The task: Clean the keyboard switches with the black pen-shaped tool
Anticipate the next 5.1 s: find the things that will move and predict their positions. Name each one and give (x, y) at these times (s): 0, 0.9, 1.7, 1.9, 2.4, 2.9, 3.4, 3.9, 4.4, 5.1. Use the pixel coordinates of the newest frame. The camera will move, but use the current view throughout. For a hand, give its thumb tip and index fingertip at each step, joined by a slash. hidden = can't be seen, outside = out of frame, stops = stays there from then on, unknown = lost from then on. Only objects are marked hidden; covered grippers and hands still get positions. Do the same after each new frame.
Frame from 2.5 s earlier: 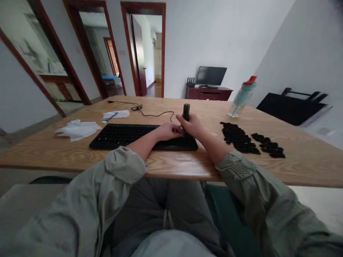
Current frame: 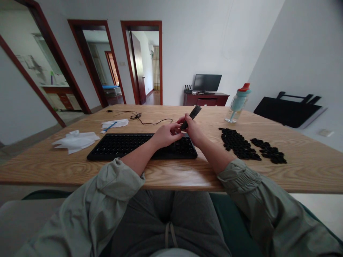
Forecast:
black pen-shaped tool: (191, 117) (191, 118) (167, 115) stops
left hand: (185, 136)/(184, 131) (180, 129)/(179, 123) (167, 122)/(166, 123) stops
right hand: (186, 113)/(179, 123) (186, 114)/(180, 123) (194, 147)/(194, 148) (193, 147)/(193, 146) (216, 139)/(217, 139) (299, 158)/(300, 161) (287, 153)/(287, 154) (255, 145)/(250, 140) (254, 144)/(250, 138) (251, 139)/(248, 134)

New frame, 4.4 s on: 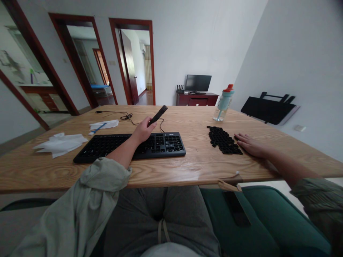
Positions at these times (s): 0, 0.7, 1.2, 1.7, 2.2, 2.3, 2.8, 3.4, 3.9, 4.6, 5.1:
black pen-shaped tool: (156, 117) (158, 117) (157, 117) (157, 118) (158, 118) (158, 118) (159, 118) (177, 124) (187, 124) stops
left hand: (157, 123)/(154, 125) (157, 123)/(155, 125) (158, 123)/(156, 125) (157, 124)/(155, 125) (158, 124)/(155, 126) (158, 124)/(156, 126) (159, 124)/(157, 125) (175, 133)/(173, 132) (172, 135)/(170, 134) (173, 139)/(172, 134) (173, 140)/(172, 131)

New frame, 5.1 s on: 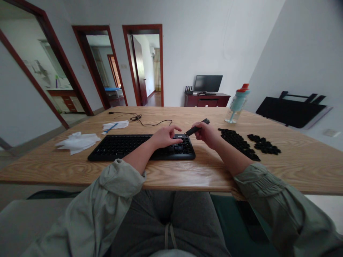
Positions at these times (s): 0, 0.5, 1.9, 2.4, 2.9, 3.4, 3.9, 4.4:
black pen-shaped tool: (197, 127) (198, 127) (197, 126) (198, 127) (195, 131) (195, 131) (196, 133) (197, 140)
left hand: (182, 142)/(181, 133) (182, 142)/(179, 140) (183, 144)/(180, 141) (181, 142)/(178, 137) (180, 148)/(179, 146) (179, 149)/(180, 149) (180, 150)/(181, 150) (180, 149)/(180, 152)
right hand: (195, 125)/(195, 128) (196, 125)/(194, 128) (195, 125)/(194, 127) (196, 125)/(196, 128) (190, 129)/(191, 132) (190, 128)/(192, 133) (191, 132)/(192, 135) (190, 145)/(190, 143)

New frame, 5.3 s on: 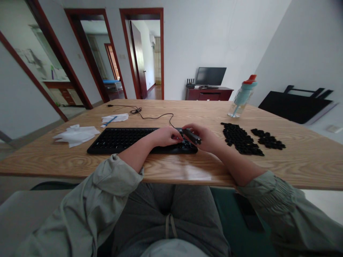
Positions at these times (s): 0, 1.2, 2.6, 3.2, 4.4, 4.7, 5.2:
black pen-shaped tool: (191, 136) (185, 123) stops
left hand: (179, 142)/(182, 143) (180, 144)/(181, 144) (182, 145)/(183, 143) (182, 144)/(183, 143) (186, 135)/(182, 134) (187, 137)/(186, 134) (188, 135)/(187, 135)
right hand: (186, 139)/(182, 132) (182, 132)/(179, 130) (181, 130)/(181, 135) stops

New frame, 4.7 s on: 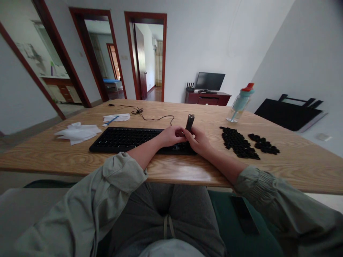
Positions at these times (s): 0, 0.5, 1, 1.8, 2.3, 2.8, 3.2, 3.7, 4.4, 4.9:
right hand: (184, 131)/(184, 134) (184, 130)/(183, 131) (185, 128)/(184, 132) (185, 130)/(184, 134) (185, 130)/(185, 134) (189, 142)/(187, 139) (187, 142)/(185, 142) (186, 143)/(186, 143) (184, 140)/(180, 139) (184, 140)/(182, 141)

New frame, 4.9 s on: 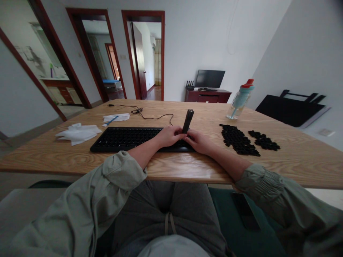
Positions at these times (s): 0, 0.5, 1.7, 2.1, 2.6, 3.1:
black pen-shaped tool: (187, 122) (188, 122) (186, 124) (178, 125) (196, 120) (208, 115)
left hand: (186, 136)/(184, 137) (185, 136)/(185, 136) (185, 143)/(185, 141) (182, 144)/(188, 134) (184, 144)/(184, 142) (182, 134)/(181, 132)
right hand: (184, 138)/(182, 140) (184, 138)/(181, 139) (180, 113)/(184, 125) (170, 114)/(176, 124) (194, 106)/(193, 118) (206, 99)/(205, 111)

